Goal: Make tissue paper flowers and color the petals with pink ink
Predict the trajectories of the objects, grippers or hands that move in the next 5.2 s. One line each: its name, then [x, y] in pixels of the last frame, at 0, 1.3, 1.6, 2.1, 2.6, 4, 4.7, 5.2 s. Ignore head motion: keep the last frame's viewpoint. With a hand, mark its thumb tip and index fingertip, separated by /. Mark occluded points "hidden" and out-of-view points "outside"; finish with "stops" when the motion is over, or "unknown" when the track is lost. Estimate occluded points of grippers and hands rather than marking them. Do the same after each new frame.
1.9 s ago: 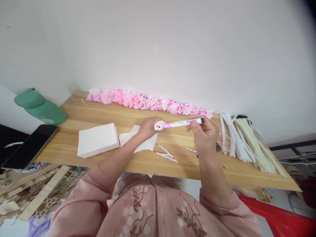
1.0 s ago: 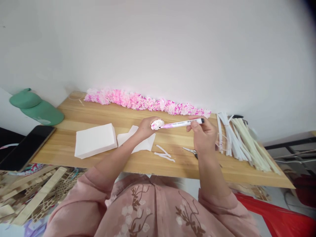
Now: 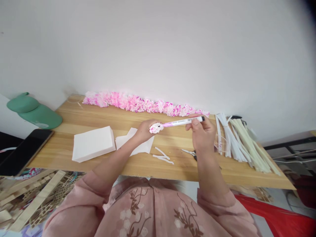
left hand: [158, 130]/[161, 127] [159, 129]/[162, 128] [159, 128]/[162, 126] [162, 128]/[164, 125] [161, 128]/[164, 124] [160, 129]/[163, 123] stops
right hand: [192, 119]/[188, 117] [184, 120]/[182, 118] [196, 118]/[193, 115] [190, 120]/[188, 117] [197, 119]/[194, 117] stops

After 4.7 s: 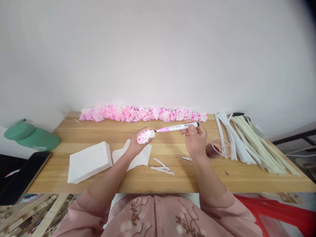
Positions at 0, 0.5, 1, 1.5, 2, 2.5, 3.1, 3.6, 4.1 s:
white marker pen with black end: [177, 128] [175, 128] [177, 128] [189, 130] [178, 135] [268, 151] [227, 145] [233, 144] [233, 144]
right hand: [188, 125]/[184, 123] [186, 126]/[183, 123] [191, 125]/[186, 123] [203, 128]/[200, 125] [190, 133]/[186, 130] [281, 151]/[277, 144] [229, 141]/[230, 141] [238, 141]/[239, 138] [238, 143]/[240, 138]

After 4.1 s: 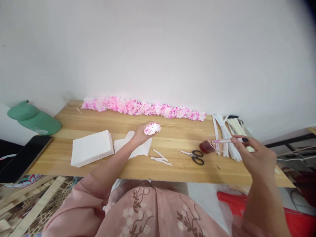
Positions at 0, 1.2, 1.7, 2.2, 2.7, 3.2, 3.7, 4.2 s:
white tissue flower with pink spots: [152, 128] [153, 129] [152, 128] [152, 128] [152, 129] [153, 130] [155, 134] [156, 135]
white marker pen with black end: [229, 141] [231, 141] [231, 142] [232, 141] [233, 141] [260, 139] [205, 128] [241, 140]
left hand: [159, 133]/[157, 125] [159, 133]/[155, 125] [159, 132]/[155, 123] [160, 132]/[157, 125] [158, 132]/[156, 125] [157, 134]/[159, 126] [159, 136]/[163, 129] [159, 136]/[163, 130]

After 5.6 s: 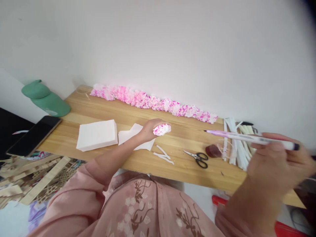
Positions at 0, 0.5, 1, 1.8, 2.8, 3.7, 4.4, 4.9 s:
white marker pen with black end: [251, 139] [202, 128] [193, 127] [199, 126] [196, 126] stops
right hand: [267, 137]/[263, 132] [214, 127]/[210, 124] [203, 126]/[200, 122] [213, 125]/[209, 121] [210, 125]/[206, 122] [209, 125]/[206, 121] [208, 126]/[205, 122] [206, 126]/[202, 122]

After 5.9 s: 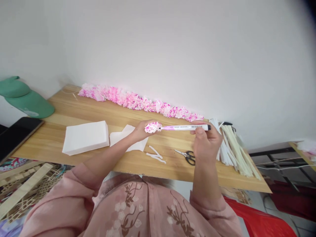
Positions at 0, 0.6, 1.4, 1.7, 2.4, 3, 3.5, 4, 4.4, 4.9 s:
white marker pen with black end: [185, 128] [178, 129] [184, 130] [180, 132] [183, 130] [179, 130] [184, 128] [178, 127] [182, 129] [194, 128]
right hand: [196, 127]/[193, 123] [187, 128]/[186, 125] [194, 129]/[192, 126] [189, 132]/[188, 128] [193, 130]/[192, 127] [188, 129]/[188, 126] [193, 127]/[191, 124] [188, 127]/[187, 123] [192, 128]/[191, 125] [207, 128]/[204, 125]

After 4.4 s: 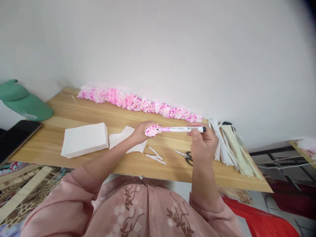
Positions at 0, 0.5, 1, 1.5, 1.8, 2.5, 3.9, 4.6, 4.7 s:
white marker pen with black end: [181, 130] [193, 128] [190, 129] [186, 130] [185, 129] [186, 129] [193, 130] [186, 130] [186, 130]
right hand: [191, 128]/[190, 125] [206, 129]/[203, 125] [202, 128]/[200, 125] [198, 130]/[194, 126] [195, 129]/[193, 126] [198, 129]/[195, 125] [206, 130]/[202, 127] [195, 131]/[196, 127] [195, 130]/[195, 126]

